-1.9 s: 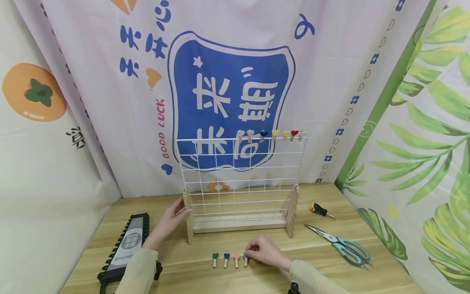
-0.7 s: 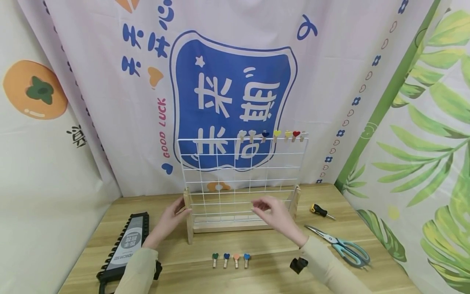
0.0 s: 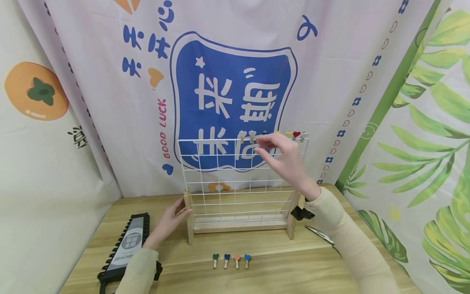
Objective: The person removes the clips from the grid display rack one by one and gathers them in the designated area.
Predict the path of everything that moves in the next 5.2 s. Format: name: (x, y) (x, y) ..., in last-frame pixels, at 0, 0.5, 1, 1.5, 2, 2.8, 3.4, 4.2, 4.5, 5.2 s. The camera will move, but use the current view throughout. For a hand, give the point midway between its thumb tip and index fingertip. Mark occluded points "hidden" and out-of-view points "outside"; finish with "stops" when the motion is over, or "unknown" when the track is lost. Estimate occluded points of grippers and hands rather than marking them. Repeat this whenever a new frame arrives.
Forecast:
white heart clip: (242, 137) (242, 137) (242, 137) (242, 137) (242, 135) (253, 164) (259, 208) (260, 253) (258, 259) (258, 262)
right hand: (250, 146) (242, 127) (234, 132) (233, 133) (234, 131) (247, 161) (251, 204) (251, 247) (250, 252) (249, 256)

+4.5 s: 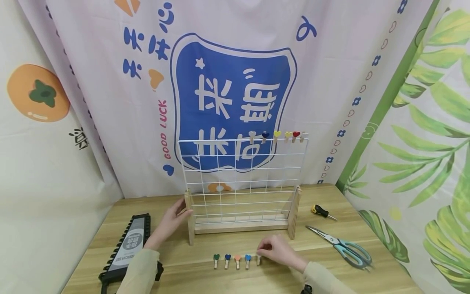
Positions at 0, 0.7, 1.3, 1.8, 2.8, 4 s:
right hand: (250, 252) (249, 256) (251, 237) (250, 194) (245, 133) (247, 138)

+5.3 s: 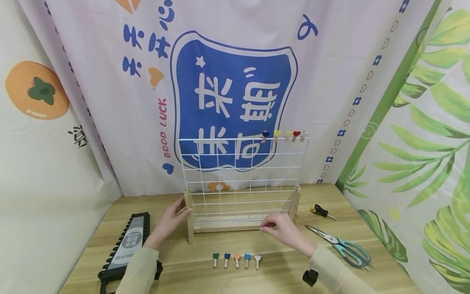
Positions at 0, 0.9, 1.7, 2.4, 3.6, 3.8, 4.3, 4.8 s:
white heart clip: (261, 231) (266, 262) stops
right hand: (254, 227) (257, 255) (259, 253) (261, 208) (259, 131) stops

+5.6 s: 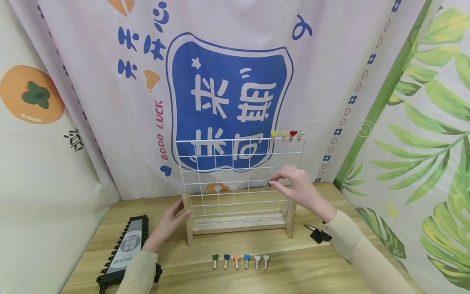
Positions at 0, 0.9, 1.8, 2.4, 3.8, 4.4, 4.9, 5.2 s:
dark navy heart clip: (269, 185) (274, 249) (273, 260) stops
right hand: (264, 182) (268, 244) (267, 255) (267, 254) (270, 131) (266, 132) stops

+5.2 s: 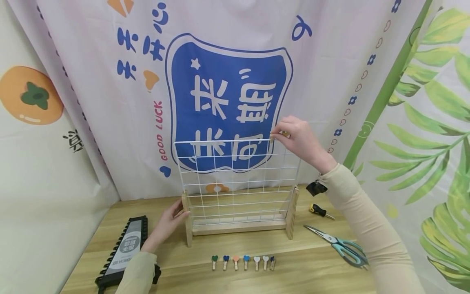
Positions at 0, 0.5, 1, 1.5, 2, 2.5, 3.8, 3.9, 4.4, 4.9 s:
bright yellow heart clip: (272, 138) (275, 134) (277, 180) (275, 226) (277, 256) (279, 263) stops
right hand: (265, 136) (269, 134) (270, 176) (268, 223) (269, 250) (270, 257) (281, 163) (283, 151) (280, 133) (277, 134)

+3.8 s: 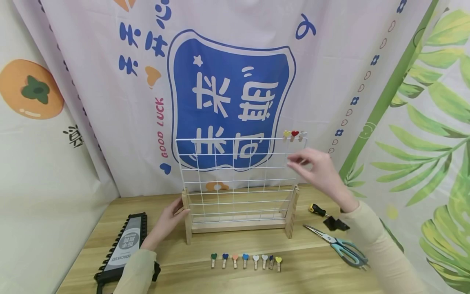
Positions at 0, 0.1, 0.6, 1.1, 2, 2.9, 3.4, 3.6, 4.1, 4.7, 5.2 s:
pale yellow heart clip: (286, 135) (286, 135) (286, 135) (286, 137) (288, 139) (257, 216) (234, 264) (227, 279) (213, 288) (211, 285) (211, 284)
right hand: (283, 163) (285, 151) (282, 132) (279, 133) (282, 135) (249, 212) (226, 256) (219, 271) (207, 280) (205, 278) (211, 269)

